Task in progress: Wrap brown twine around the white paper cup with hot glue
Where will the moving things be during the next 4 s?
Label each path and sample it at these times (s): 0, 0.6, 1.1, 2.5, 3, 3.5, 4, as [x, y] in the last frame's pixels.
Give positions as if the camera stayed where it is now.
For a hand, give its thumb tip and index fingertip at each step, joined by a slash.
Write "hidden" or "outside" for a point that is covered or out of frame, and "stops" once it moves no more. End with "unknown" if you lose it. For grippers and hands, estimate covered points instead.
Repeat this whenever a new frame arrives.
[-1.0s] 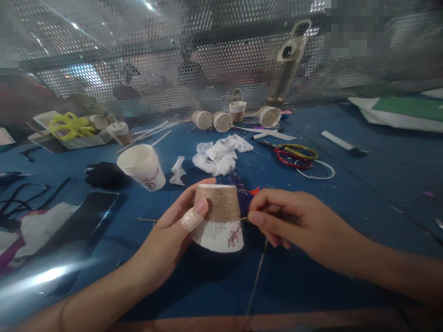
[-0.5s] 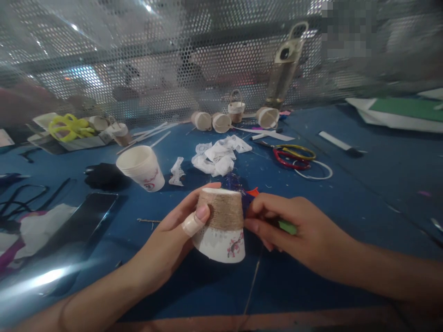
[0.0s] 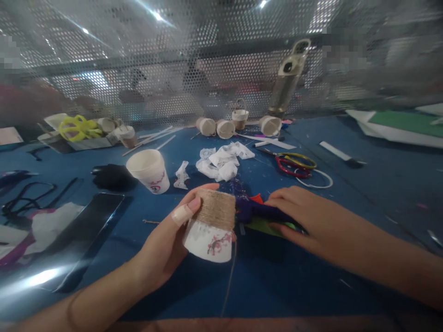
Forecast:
twine-wrapped paper cup: [211, 225] [249, 288] [252, 283] [247, 277] [243, 274] [240, 260] [240, 265]
blue hot glue gun: [243, 197] [239, 191] [224, 201] [216, 205] stops
left hand: [203, 193]/[216, 186] [244, 264]/[256, 216] [249, 268]/[252, 210] [242, 253]/[253, 218] [241, 248]/[251, 213] [234, 233]/[245, 210] [244, 243]/[255, 217]

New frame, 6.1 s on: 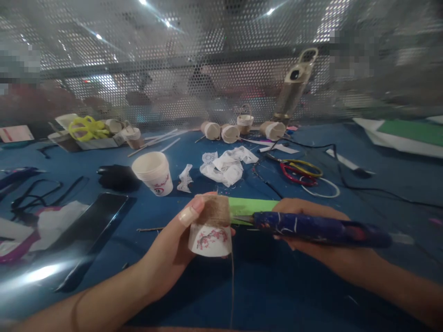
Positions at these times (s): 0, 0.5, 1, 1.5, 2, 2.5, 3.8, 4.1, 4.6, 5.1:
blue hot glue gun: [320, 230] [315, 247] [320, 258] [317, 257] [320, 259] [322, 262] [279, 234] [251, 224] stops
brown twine strand: [233, 267] [230, 271] [234, 273] [229, 271] [226, 271] [225, 271] [215, 266] [221, 269] [241, 250] [246, 242]
left hand: [204, 196]/[219, 195] [206, 194]/[222, 197] [211, 199]/[218, 198] [207, 198]/[214, 196] [207, 198]/[212, 193] [212, 202]/[215, 195] [201, 194]/[210, 193] [206, 198]/[210, 193] [211, 204]/[208, 192] [222, 214]/[217, 196]
right hand: [275, 232]/[284, 237] [281, 240]/[294, 247] [293, 241]/[302, 251] [294, 239]/[305, 249] [299, 245]/[308, 253] [292, 243]/[307, 253] [284, 251]/[259, 190] [290, 246]/[289, 250] [243, 292]/[245, 252] [253, 240]/[254, 251]

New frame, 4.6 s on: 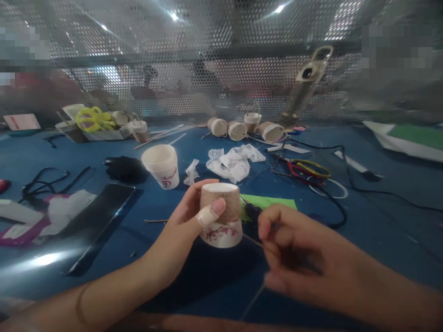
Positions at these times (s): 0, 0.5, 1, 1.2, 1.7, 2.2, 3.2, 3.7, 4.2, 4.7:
twine-wrapped paper cup: [221, 215] [230, 220] [237, 227] [239, 228] [243, 231] [240, 234] [234, 227] [222, 218] [218, 218] [217, 217]
blue hot glue gun: [255, 215] [255, 215] [255, 215] [255, 215] [255, 215] [255, 215] [255, 215] [255, 215] [284, 238] [316, 237]
brown twine strand: [255, 242] [257, 235] [260, 235] [261, 235] [266, 238] [264, 242] [259, 241] [236, 269] [227, 268] [228, 265]
left hand: [225, 196]/[219, 185] [236, 206]/[229, 189] [240, 208]/[235, 196] [239, 207]/[239, 196] [239, 210]/[246, 199] [237, 214]/[244, 200] [235, 211]/[235, 190] [217, 188]/[228, 186] [213, 184]/[231, 184] [213, 186]/[226, 184]
right hand: [257, 281]/[259, 244] [265, 234]/[265, 245] [264, 230]/[272, 245] [265, 231]/[275, 245] [265, 232]/[276, 248] [264, 238]/[274, 253] [261, 244]/[266, 255] [313, 223]/[291, 211] [305, 239]/[282, 216] [320, 234]/[307, 225]

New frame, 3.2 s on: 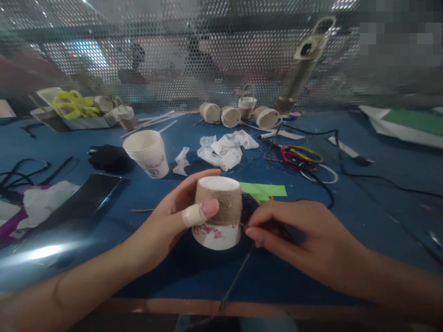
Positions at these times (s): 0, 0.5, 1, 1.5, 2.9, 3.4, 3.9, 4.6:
twine-wrapped paper cup: [217, 213] [206, 204] [199, 204] [200, 204] [206, 206] stops
blue hot glue gun: [249, 205] [249, 205] [270, 222] [301, 220] [311, 241] [318, 240] [320, 241] [328, 247]
brown twine strand: [244, 226] [218, 254] [206, 254] [209, 251] [220, 246] [218, 244] [219, 245] [213, 248]
left hand: [217, 196]/[221, 175] [199, 172]/[214, 171] [193, 167]/[214, 168] [194, 170]/[210, 168] [212, 184]/[206, 177] [211, 183]/[205, 176] [209, 180]/[207, 172] [207, 180]/[209, 170]
right hand: [246, 229]/[250, 240] [300, 207]/[280, 196] [292, 223]/[271, 201] [307, 217]/[295, 210] [287, 216]/[302, 230] [288, 216]/[306, 230] [290, 220]/[307, 227] [294, 217]/[309, 229]

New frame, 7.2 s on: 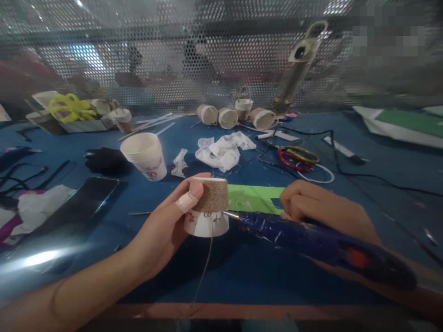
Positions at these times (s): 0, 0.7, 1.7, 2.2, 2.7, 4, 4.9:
twine-wrapped paper cup: [207, 207] [203, 202] [204, 204] [210, 211] [216, 215] stops
blue hot glue gun: [323, 245] [269, 210] [245, 194] stops
brown twine strand: [210, 251] [208, 247] [235, 222] [236, 220] [242, 222] [261, 247] [258, 247]
left hand: [204, 177]/[213, 177] [201, 176]/[205, 173] [214, 190]/[201, 174] [221, 198]/[211, 181] [220, 196]/[216, 185] [216, 192]/[220, 184] [223, 199]/[220, 181]
right hand: [286, 215]/[304, 228] [269, 218]/[255, 180] [236, 228]/[233, 220] [241, 218]/[244, 231] [245, 217]/[253, 233] [240, 217]/[256, 233] [245, 218]/[256, 235]

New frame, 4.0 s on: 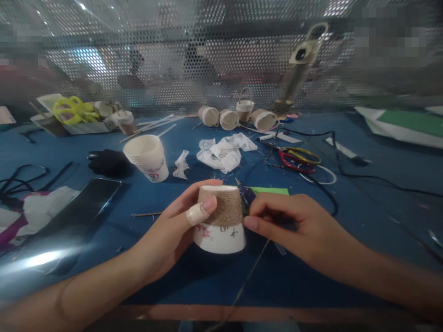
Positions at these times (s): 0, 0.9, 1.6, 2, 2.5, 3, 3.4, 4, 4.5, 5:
twine-wrapped paper cup: [219, 219] [220, 218] [219, 218] [208, 205] [208, 205] [203, 199] [205, 195] [204, 205] [208, 209] [210, 211]
blue hot glue gun: [248, 196] [248, 196] [248, 196] [248, 196] [268, 214] [293, 172] [301, 162] [317, 232] [324, 237] [328, 244]
brown twine strand: [263, 249] [261, 250] [263, 250] [232, 254] [232, 252] [226, 245] [226, 242] [223, 252] [226, 254] [227, 255]
left hand: [219, 194]/[222, 186] [225, 201]/[222, 183] [224, 202]/[224, 181] [207, 181]/[218, 179] [210, 182]/[218, 181] [198, 176]/[210, 177] [195, 176]/[215, 176] [202, 177]/[220, 180] [204, 180]/[216, 180] [208, 181]/[215, 182]
right hand: [242, 220]/[258, 236] [247, 221]/[258, 237] [243, 218]/[257, 235] [284, 209]/[261, 192] [290, 219]/[271, 211] [280, 181]/[277, 175] [279, 179]/[279, 188] [275, 228]/[290, 232] [284, 228]/[306, 231] [286, 226]/[308, 235]

